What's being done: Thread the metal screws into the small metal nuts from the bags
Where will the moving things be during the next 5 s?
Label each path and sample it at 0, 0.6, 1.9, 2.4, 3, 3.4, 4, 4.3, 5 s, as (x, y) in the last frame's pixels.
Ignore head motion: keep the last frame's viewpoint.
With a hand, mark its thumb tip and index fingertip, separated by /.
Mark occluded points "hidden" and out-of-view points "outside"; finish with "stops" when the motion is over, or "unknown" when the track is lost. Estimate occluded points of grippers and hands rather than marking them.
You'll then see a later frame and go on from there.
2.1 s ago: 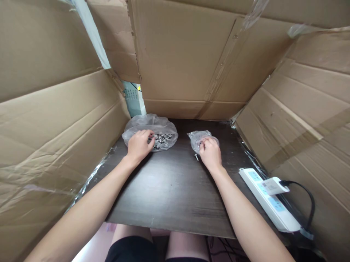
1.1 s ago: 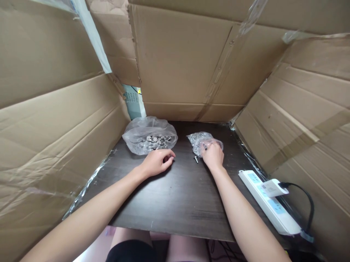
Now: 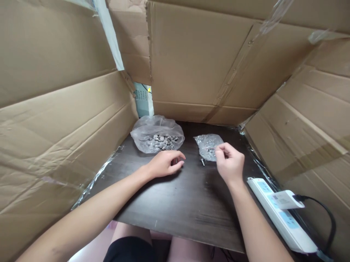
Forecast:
small metal washer: hidden hidden (202, 152) (188, 156) (186, 158) stops
right hand: (214, 150)/(212, 155) (210, 151)/(205, 154) (204, 151)/(200, 154) (192, 156)/(188, 157) (209, 154)/(204, 158) (207, 146)/(206, 143) (200, 142)/(201, 139) (210, 145)/(206, 141) (209, 143)/(207, 141)

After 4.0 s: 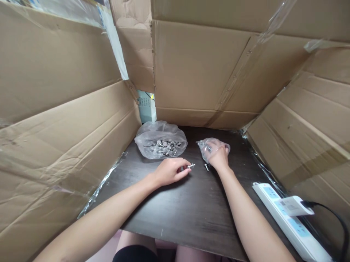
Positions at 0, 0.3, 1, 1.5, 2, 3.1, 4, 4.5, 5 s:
metal screw: (190, 167) (190, 166) (190, 166) (189, 165) (190, 166) (190, 165) (187, 156) stops
left hand: (189, 170)/(190, 168) (190, 170)/(190, 168) (189, 169)/(190, 167) (189, 170)/(190, 168) (189, 170)/(190, 168) (189, 169)/(190, 167) (188, 157)/(185, 165) stops
right hand: (204, 147)/(204, 144) (213, 150)/(210, 146) (213, 148)/(211, 145) (209, 148)/(210, 148) (206, 149)/(206, 145) (209, 148)/(208, 148) (193, 156)/(188, 154) (191, 158)/(188, 156) (190, 160)/(190, 164)

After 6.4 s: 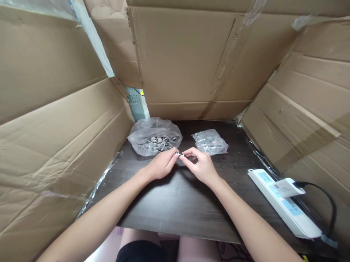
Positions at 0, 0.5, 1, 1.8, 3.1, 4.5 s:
small metal sleeve nut: hidden hidden hidden (183, 168) (182, 154) (182, 155)
left hand: (179, 154)/(178, 160) (181, 157)/(182, 161) (178, 153)/(179, 155) (177, 152)/(179, 152) (180, 161)/(183, 152) (181, 158)/(180, 154)
right hand: (182, 156)/(182, 157) (186, 150)/(186, 167) (186, 153)/(185, 161) (185, 163)/(181, 165) (182, 156)/(182, 158) (184, 155)/(184, 158)

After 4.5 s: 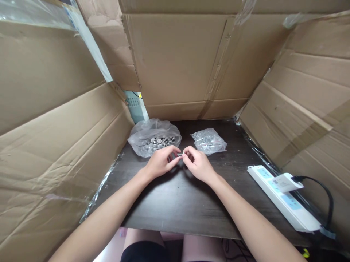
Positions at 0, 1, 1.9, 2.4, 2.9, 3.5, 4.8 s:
right hand: (183, 155)/(183, 157) (185, 153)/(183, 157) (185, 156)/(183, 159) (183, 156)/(182, 160) (183, 155)/(184, 162) (183, 156)/(183, 161) (185, 161)/(185, 164)

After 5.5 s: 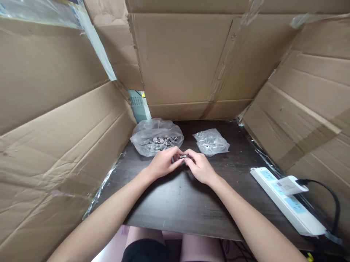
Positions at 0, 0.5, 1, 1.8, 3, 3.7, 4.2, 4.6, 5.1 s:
right hand: (185, 159)/(183, 161) (185, 153)/(187, 164) (186, 153)/(190, 164) stops

